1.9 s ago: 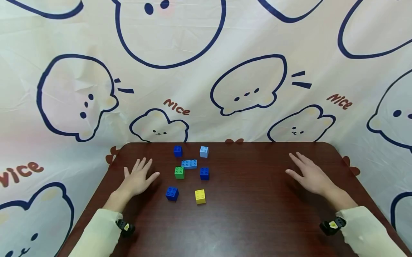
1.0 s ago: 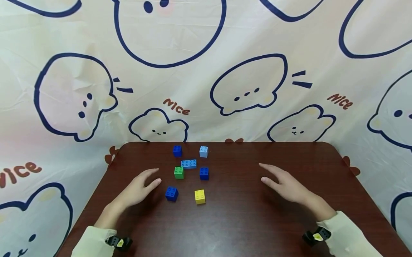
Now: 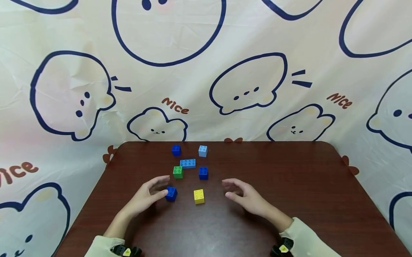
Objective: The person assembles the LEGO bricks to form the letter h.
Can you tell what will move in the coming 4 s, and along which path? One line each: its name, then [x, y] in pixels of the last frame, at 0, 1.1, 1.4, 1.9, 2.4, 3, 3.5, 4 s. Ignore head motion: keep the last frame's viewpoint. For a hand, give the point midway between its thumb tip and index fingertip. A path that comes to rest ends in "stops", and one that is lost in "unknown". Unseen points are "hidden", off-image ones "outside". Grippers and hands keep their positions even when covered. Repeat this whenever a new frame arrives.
dark blue square brick: [171, 193] [171, 193] [171, 193] [171, 193] [175, 191] [186, 188] [193, 189] [196, 190]
left hand: [164, 184] [166, 191] [166, 191] [166, 191] [170, 189] [181, 186] [189, 188] [192, 189]
right hand: [221, 187] [196, 194] stops

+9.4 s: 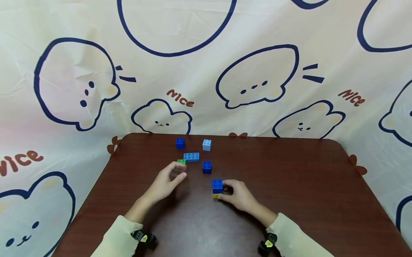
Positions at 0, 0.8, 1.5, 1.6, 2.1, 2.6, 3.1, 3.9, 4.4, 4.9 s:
dark blue square brick: [218, 186] [251, 188] [265, 190] [268, 190] stops
yellow square brick: [216, 196] [246, 196] [260, 198] [263, 198] [265, 199] stops
left hand: [182, 170] [170, 156] [174, 160] [175, 161] [176, 164] stops
right hand: [213, 193] [245, 194] [259, 195] [261, 196] [263, 195] [267, 193] [261, 181] [218, 175] [208, 171] [205, 164]

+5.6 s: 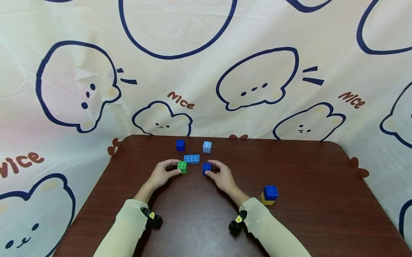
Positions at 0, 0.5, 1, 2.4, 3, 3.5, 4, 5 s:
green square brick: [182, 167] [182, 167] [182, 167] [183, 167] [194, 170] [202, 179] [205, 186] [207, 189]
dark blue square brick: [207, 168] [206, 171] [207, 177] [207, 194] [208, 195] [207, 194] [207, 197] [206, 200]
left hand: [177, 166] [177, 167] [177, 166] [178, 166] [189, 169] [198, 178] [200, 186] [203, 190]
right hand: [202, 166] [202, 171] [202, 178] [203, 195] stops

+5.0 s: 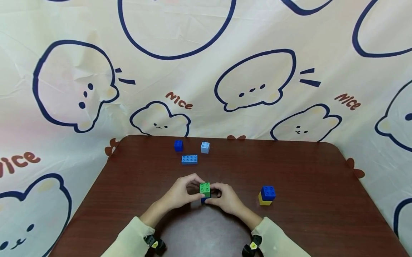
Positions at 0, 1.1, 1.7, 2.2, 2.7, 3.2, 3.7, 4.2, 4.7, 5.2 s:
right hand: [201, 196] [201, 196] [201, 196] [200, 196] [200, 195] [200, 196] [205, 195] [217, 202] [237, 211] [272, 206]

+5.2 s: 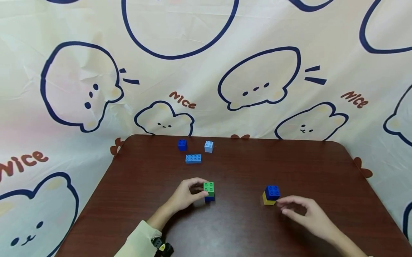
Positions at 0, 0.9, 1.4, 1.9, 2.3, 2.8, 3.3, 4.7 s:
dark blue square brick: [272, 193] [273, 192] [271, 192] [268, 190] [264, 189] [263, 189] [261, 189] [260, 187]
yellow square brick: [268, 201] [267, 201] [266, 200] [263, 199] [259, 198] [258, 198] [256, 198] [254, 198]
green square brick: [209, 188] [212, 189] [217, 189] [228, 189] [234, 188] [240, 188] [243, 188] [245, 187]
dark blue square brick: [209, 199] [213, 200] [218, 200] [227, 200] [233, 199] [240, 199] [244, 198] [247, 197]
left hand: [205, 189] [208, 191] [214, 192] [224, 191] [230, 191] [236, 191] [239, 191] [240, 193]
right hand: [276, 206] [267, 192] [266, 195] [262, 194] [258, 194] [256, 194] [254, 193] [252, 192]

